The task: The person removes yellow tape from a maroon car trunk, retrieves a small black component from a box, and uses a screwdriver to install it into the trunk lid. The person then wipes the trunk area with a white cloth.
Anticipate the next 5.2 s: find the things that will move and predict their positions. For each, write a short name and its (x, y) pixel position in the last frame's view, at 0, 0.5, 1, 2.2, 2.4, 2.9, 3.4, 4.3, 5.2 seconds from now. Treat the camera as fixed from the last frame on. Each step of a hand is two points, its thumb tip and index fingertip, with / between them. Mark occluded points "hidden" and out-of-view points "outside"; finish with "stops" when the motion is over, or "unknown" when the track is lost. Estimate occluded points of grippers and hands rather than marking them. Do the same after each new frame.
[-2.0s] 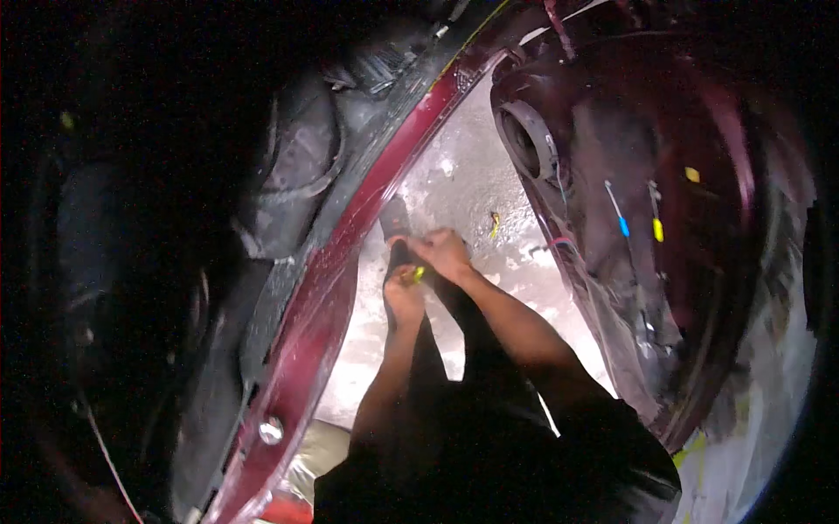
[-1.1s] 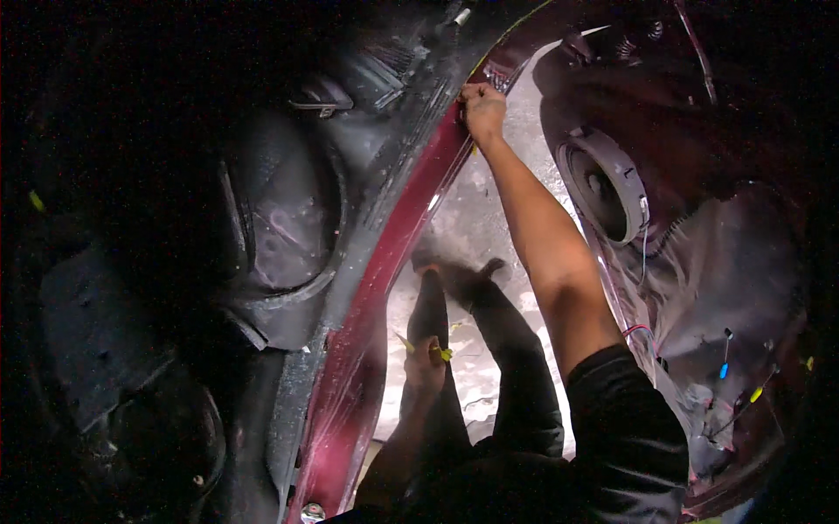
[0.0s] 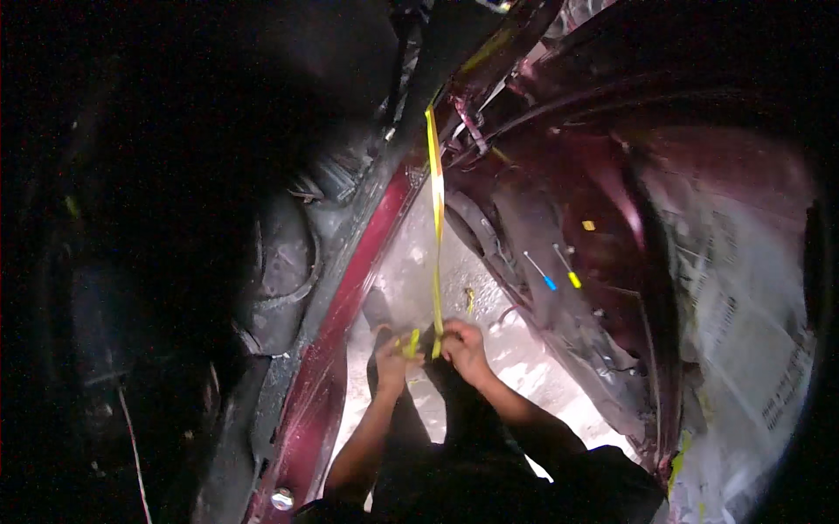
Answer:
yellow masking tape strip: (438, 223) (499, 354) outside outside outside outside outside outside outside
small crumpled yellow tape wad: (410, 345) (485, 377) (473, 457) (403, 492) (403, 488) (405, 483) (454, 468) hidden hidden
left hand: (407, 345)/(409, 337) (477, 374)/(482, 364) (468, 459)/(472, 449) (407, 492)/(404, 471) (402, 491)/(403, 468) (409, 480)/(419, 467) (435, 481)/(408, 459) (460, 507)/(445, 489) (389, 508)/(371, 497)
right hand: (446, 340)/(441, 339) (501, 411)/(500, 411) (539, 428)/(529, 415) (415, 487)/(406, 477) (440, 479)/(441, 471) (446, 488)/(446, 484) (483, 462)/(475, 465) (452, 504)/(458, 492) (401, 518)/(379, 512)

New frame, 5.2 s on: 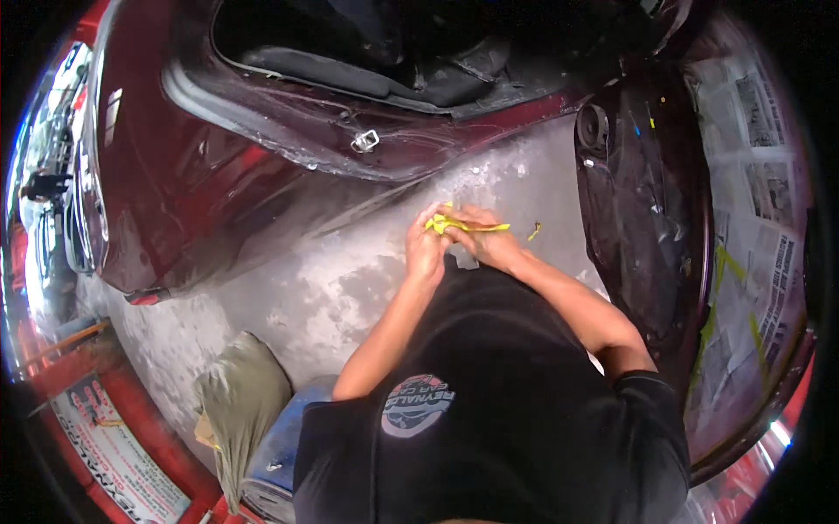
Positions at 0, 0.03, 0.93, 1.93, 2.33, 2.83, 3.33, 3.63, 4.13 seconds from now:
yellow masking tape strip: (448, 224) (442, 223) (425, 183) (426, 180) (409, 210) (389, 274) (334, 358) (299, 378) (206, 421)
left hand: (439, 229)/(438, 202) (438, 229)/(435, 201) (421, 180)/(419, 174) (426, 174)/(423, 169) (417, 202)/(417, 207) (383, 266)/(387, 267) (331, 368)/(330, 357) (290, 392)/(290, 381) (199, 434)/(200, 427)
right hand: (451, 235)/(441, 209) (449, 235)/(438, 209) (436, 170)/(426, 168) (440, 179)/(434, 177) (436, 204)/(417, 192) (400, 275)/(393, 266) (344, 368)/(331, 363) (287, 375)/(289, 374) (196, 426)/(192, 430)

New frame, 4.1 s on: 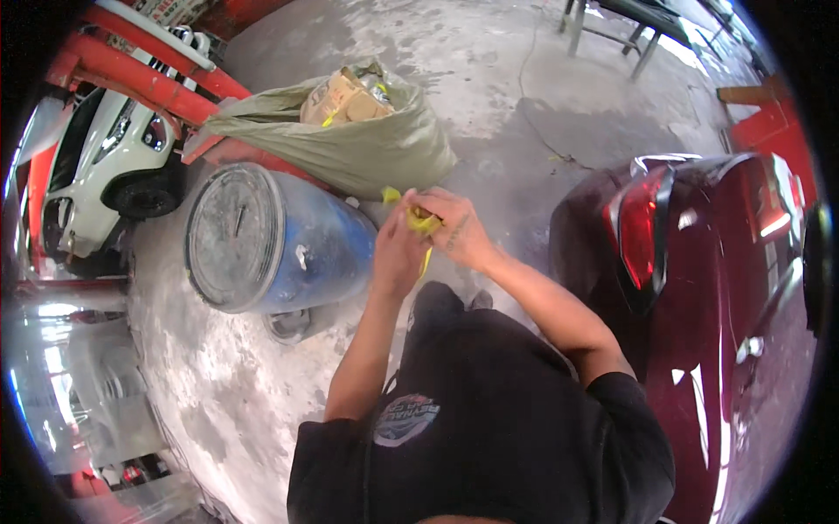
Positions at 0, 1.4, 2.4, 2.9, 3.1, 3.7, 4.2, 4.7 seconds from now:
yellow masking tape strip: (419, 220) (297, 122) (303, 126) (304, 157) (304, 129) (308, 124) (308, 124) hidden
yellow utility knife: hidden (577, 80) (534, 75) (523, 74) (521, 71) (517, 76) (543, 111) (609, 116)
left hand: (401, 208)/(407, 193) (273, 148)/(270, 147) (287, 154)/(285, 149) (297, 178)/(293, 185) (300, 159)/(297, 161) (278, 188)/(270, 191) (375, 66)/(372, 68) (552, 45)/(551, 48)
right hand: (425, 219)/(413, 198) (568, 60)/(564, 64) (527, 78)/(526, 83) (518, 77)/(516, 82) (515, 73)/(514, 78) (509, 80)/(509, 86) (541, 110)/(544, 113) (607, 114)/(607, 118)

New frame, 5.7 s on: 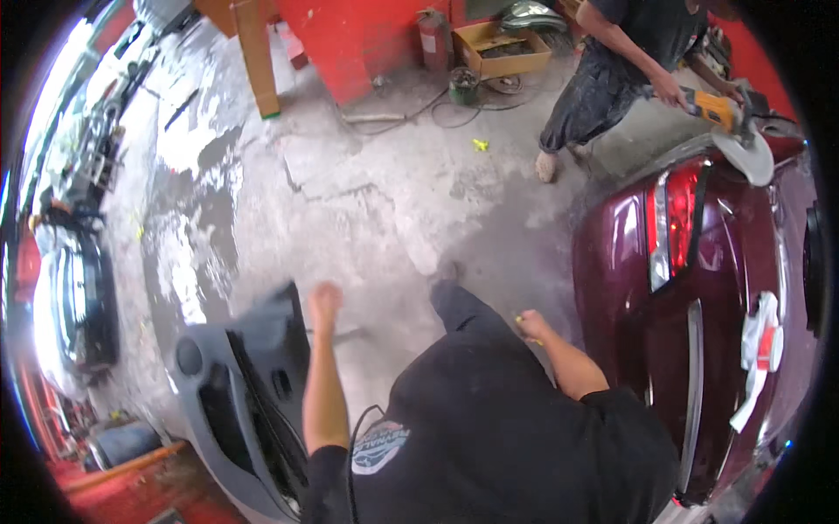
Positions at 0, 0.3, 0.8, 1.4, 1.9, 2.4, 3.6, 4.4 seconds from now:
yellow utility knife: (520, 321) (510, 207) (498, 137) (493, 94) (468, 89) (485, 106) (474, 95) (463, 90)
plastic-wrapped red fire extinguisher: (435, 42) (435, 42) (435, 42) (435, 42) (433, 41) (400, 55) stops
green can with tray of bolts: (463, 86) (463, 86) (463, 86) (463, 86) (463, 86) (463, 86) (461, 84) (443, 63)
left hand: (338, 292)/(343, 287) (366, 305)/(368, 307) (370, 115)/(368, 122) (427, 34)/(418, 30) (425, 38)/(420, 42) (387, 51)/(381, 56) (446, 91)/(443, 94) (423, 74)/(418, 75)
right hand: (522, 325)/(522, 327) (507, 212)/(508, 214) (496, 139)/(497, 143) (488, 91)/(487, 95) (465, 88)/(465, 92) (477, 102)/(478, 108) (471, 94)/(476, 94) (457, 84)/(457, 90)

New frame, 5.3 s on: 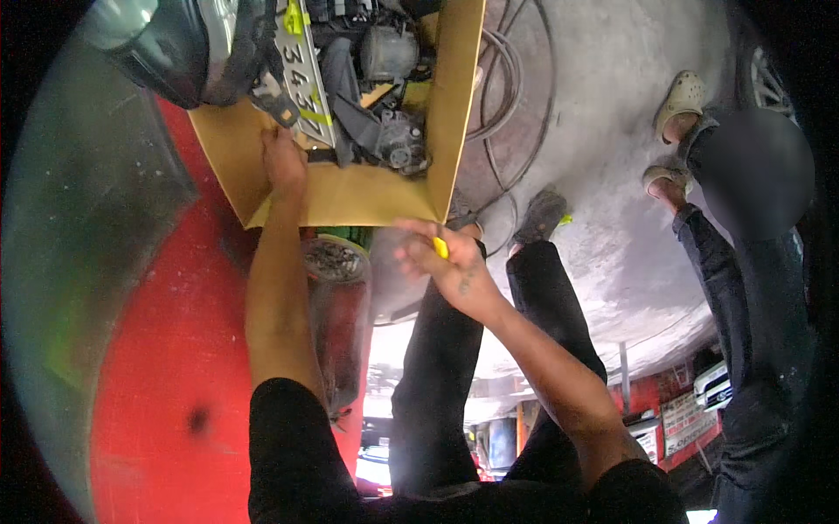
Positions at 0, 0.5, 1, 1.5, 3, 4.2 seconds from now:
yellow utility knife: (440, 248) (403, 220) (449, 223) (453, 282) (463, 249) (474, 224)
small black component: hidden hidden (425, 222) (433, 280) (441, 244) (450, 207)
left hand: (295, 144)/(287, 135) (295, 145)/(286, 131) (366, 140)/(375, 122) (302, 174)/(302, 159) (334, 133)/(317, 123) (356, 151)/(351, 129)
right hand: (415, 251)/(402, 230) (384, 224)/(375, 202) (423, 206)/(402, 198) (429, 275)/(409, 267) (443, 235)/(420, 220) (460, 194)/(441, 176)

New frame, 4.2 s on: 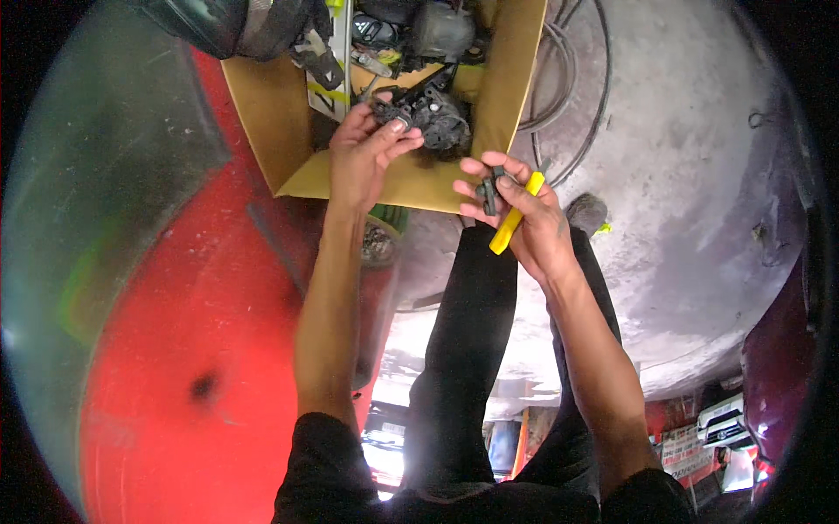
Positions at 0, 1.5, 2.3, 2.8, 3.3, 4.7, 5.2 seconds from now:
yellow utility knife: (516, 212) (513, 235) outside outside outside (522, 444) (526, 428)
small black component: (493, 191) (475, 208) outside outside hidden (569, 516) (609, 487)
small black component: (391, 115) (454, 208) outside outside hidden (572, 520) (609, 489)
left hand: (395, 122)/(391, 100) (446, 205)/(449, 186) outside outside outside (578, 515)/(574, 512) (611, 487)/(608, 484)
right hand: (505, 179)/(485, 158) (496, 211)/(478, 179) outside outside outside (524, 446)/(521, 440) (534, 426)/(529, 427)

